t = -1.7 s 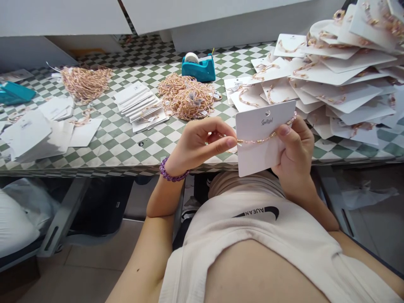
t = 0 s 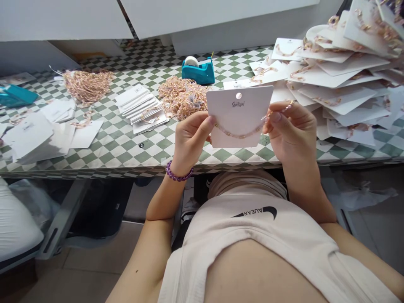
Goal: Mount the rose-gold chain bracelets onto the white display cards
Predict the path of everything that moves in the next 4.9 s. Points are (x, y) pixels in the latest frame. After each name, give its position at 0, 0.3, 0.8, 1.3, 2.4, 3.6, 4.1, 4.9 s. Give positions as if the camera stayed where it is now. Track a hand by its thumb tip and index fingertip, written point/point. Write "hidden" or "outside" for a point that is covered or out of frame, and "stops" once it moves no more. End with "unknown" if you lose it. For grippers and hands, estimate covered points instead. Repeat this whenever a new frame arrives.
white display card: (238, 117) (235, 115) (234, 113) (237, 115) (242, 117) (242, 120) (234, 116) (247, 96)
rose-gold chain bracelet: (241, 136) (240, 134) (239, 136) (239, 142) (241, 138) (241, 144) (236, 142) (250, 149)
left hand: (213, 116)/(219, 121) (211, 115)/(216, 120) (206, 115)/(214, 117) (210, 117)/(218, 119) (214, 121)/(224, 121) (219, 124)/(227, 128) (216, 121)/(222, 125) (244, 139)/(244, 122)
right hand: (269, 116)/(273, 107) (282, 107)/(269, 104) (286, 107)/(280, 102) unknown

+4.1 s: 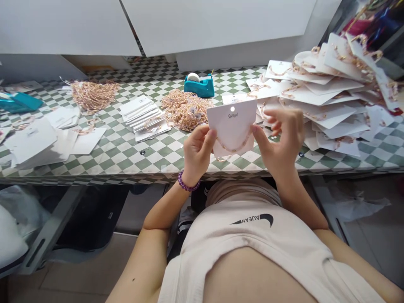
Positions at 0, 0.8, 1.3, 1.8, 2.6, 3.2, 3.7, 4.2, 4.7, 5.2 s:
white display card: (232, 128) (243, 113) (264, 94) (244, 128) (233, 149) (233, 99) (253, 71) (252, 82) (261, 73) (252, 80)
rose-gold chain bracelet: (234, 151) (246, 157) (251, 135) (242, 147) (235, 151) (244, 112) (250, 122) (249, 117) (248, 112) (248, 122)
left hand: (216, 132)/(221, 135) (241, 148)/(241, 133) (224, 136)/(233, 133) (244, 121)/(241, 118) (230, 140)/(230, 136) (233, 87)/(244, 73) (245, 67)/(247, 67) (233, 87)/(229, 97) (237, 78)/(232, 95) (235, 84)/(237, 96)
right hand: (249, 128)/(256, 115) (260, 112)/(254, 90) (276, 88)/(286, 67) (247, 115)/(251, 96) (240, 145)/(239, 148) (266, 119)/(271, 107) (261, 63)/(266, 54) (255, 74)/(266, 68) (267, 65)/(277, 62) (261, 75)/(260, 68)

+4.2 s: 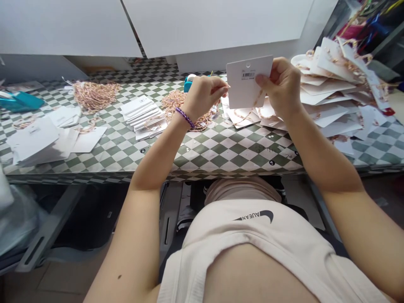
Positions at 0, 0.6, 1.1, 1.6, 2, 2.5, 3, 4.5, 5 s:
white display card: (249, 82) (257, 74) (249, 81) (251, 78) (246, 85) (244, 85) (230, 76) (222, 73) (229, 77)
rose-gold chain bracelet: (246, 116) (246, 111) (245, 121) (244, 123) (243, 126) (238, 126) (231, 125) (234, 101) (235, 116)
left hand: (231, 88)/(227, 97) (235, 78)/(231, 95) (233, 84)/(234, 96) (228, 90)/(224, 105) (230, 92)/(228, 104) (221, 74)/(221, 94) (225, 80)/(227, 75) (214, 74)/(220, 70) (219, 75)/(223, 71)
right hand: (251, 75)/(263, 70) (262, 66)/(272, 64) (258, 76)/(257, 69) (258, 75)/(258, 64) (255, 78)/(260, 84) (254, 80)/(258, 78) (238, 94)/(245, 92) (265, 86)/(266, 74) (258, 73)/(262, 71)

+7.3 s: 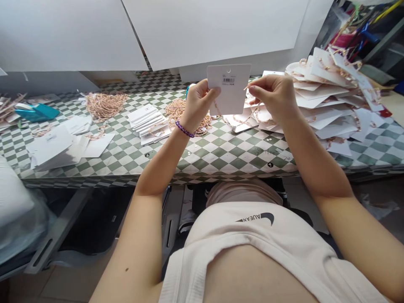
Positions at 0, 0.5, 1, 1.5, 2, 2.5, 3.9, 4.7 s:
white display card: (229, 89) (225, 88) (231, 83) (232, 83) (243, 79) (251, 90) hidden (265, 150)
rose-gold chain bracelet: (232, 126) (232, 126) (232, 126) (235, 113) (240, 106) (249, 118) hidden (261, 157)
left hand: (222, 88)/(221, 90) (220, 85)/(219, 90) (223, 84)/(225, 84) (226, 84)/(225, 94) (197, 71)/(208, 71) (231, 94)/(248, 105) (268, 143)/(282, 144) (235, 155)/(240, 161)
right hand: (243, 89)/(248, 89) (242, 86)/(243, 89) (245, 86)/(248, 86) (253, 65)/(252, 53) (251, 72)/(240, 46) (253, 70)/(242, 68) unknown

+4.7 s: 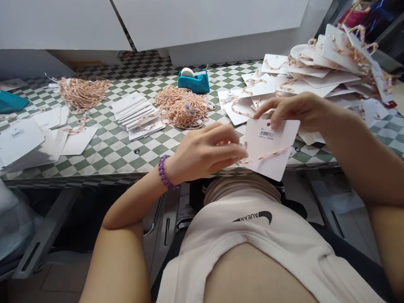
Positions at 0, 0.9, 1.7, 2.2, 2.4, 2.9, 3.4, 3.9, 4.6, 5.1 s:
white display card: (268, 147) (226, 148) (230, 155) (230, 157) (229, 157) (229, 156) (226, 158) (227, 157) (228, 160) (230, 159)
rose-gold chain bracelet: (265, 156) (227, 155) (229, 158) (228, 158) (228, 157) (225, 157) (223, 159) (223, 158) (232, 157) (230, 156)
left hand: (237, 154)/(242, 160) (220, 145)/(222, 126) (233, 167)/(232, 143) (228, 163)/(229, 145) (228, 163)/(226, 150) (227, 159)/(223, 154) (206, 161)/(203, 158) (204, 162)/(204, 163) (236, 151)/(234, 152) (236, 150)/(228, 152)
right hand: (279, 127)/(274, 127) (233, 155)/(228, 150) (235, 160)/(236, 159) (236, 162)/(238, 160) (237, 161)/(236, 159) (235, 160)/(230, 157) (235, 159)/(227, 157) (236, 159)/(226, 157) (235, 157)/(228, 148) (234, 157)/(231, 151)

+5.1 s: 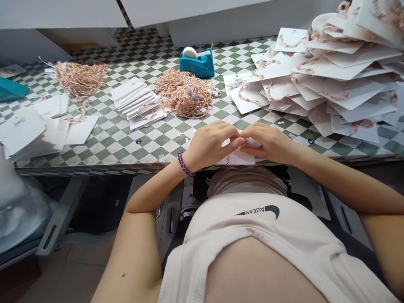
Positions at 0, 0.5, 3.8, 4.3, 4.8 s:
left hand: (244, 140)/(234, 143) (238, 149)/(237, 144) (235, 148)/(227, 149) stops
right hand: (241, 148)/(238, 142) (242, 148)/(238, 147) (202, 33)/(201, 29) (213, 58)/(217, 53) unknown

